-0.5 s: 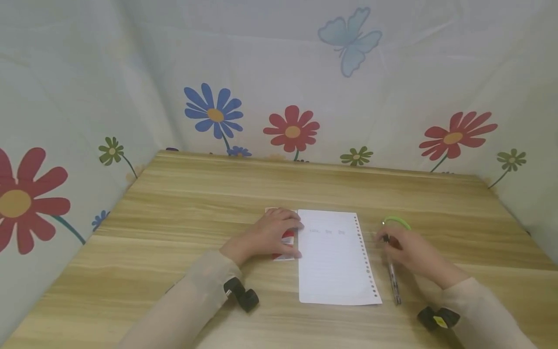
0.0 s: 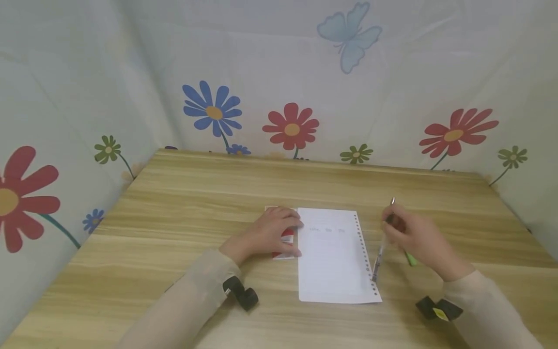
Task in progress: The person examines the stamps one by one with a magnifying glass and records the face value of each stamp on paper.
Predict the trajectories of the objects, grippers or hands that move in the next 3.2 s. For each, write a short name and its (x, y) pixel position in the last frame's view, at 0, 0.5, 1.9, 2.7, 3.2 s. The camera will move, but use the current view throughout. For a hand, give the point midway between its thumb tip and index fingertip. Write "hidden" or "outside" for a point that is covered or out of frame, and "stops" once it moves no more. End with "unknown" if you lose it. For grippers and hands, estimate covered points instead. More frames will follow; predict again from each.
clear pen with black grip: (384, 240) (361, 234) (346, 201) (342, 216) (352, 216)
right hand: (373, 224) (359, 221) (318, 213) (305, 221) (310, 224)

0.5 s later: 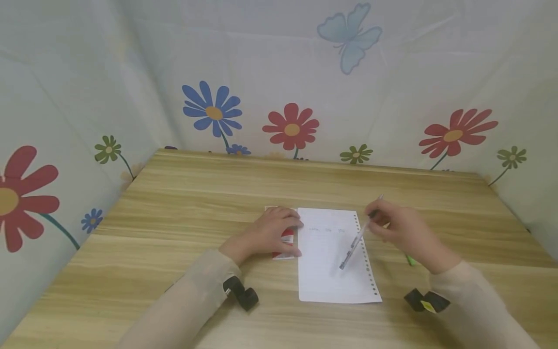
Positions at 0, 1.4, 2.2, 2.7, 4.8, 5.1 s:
clear pen with black grip: (361, 234) (346, 201) (342, 216) (352, 216) (354, 224) (354, 222)
right hand: (359, 221) (318, 213) (305, 221) (310, 224) (317, 230) (318, 230)

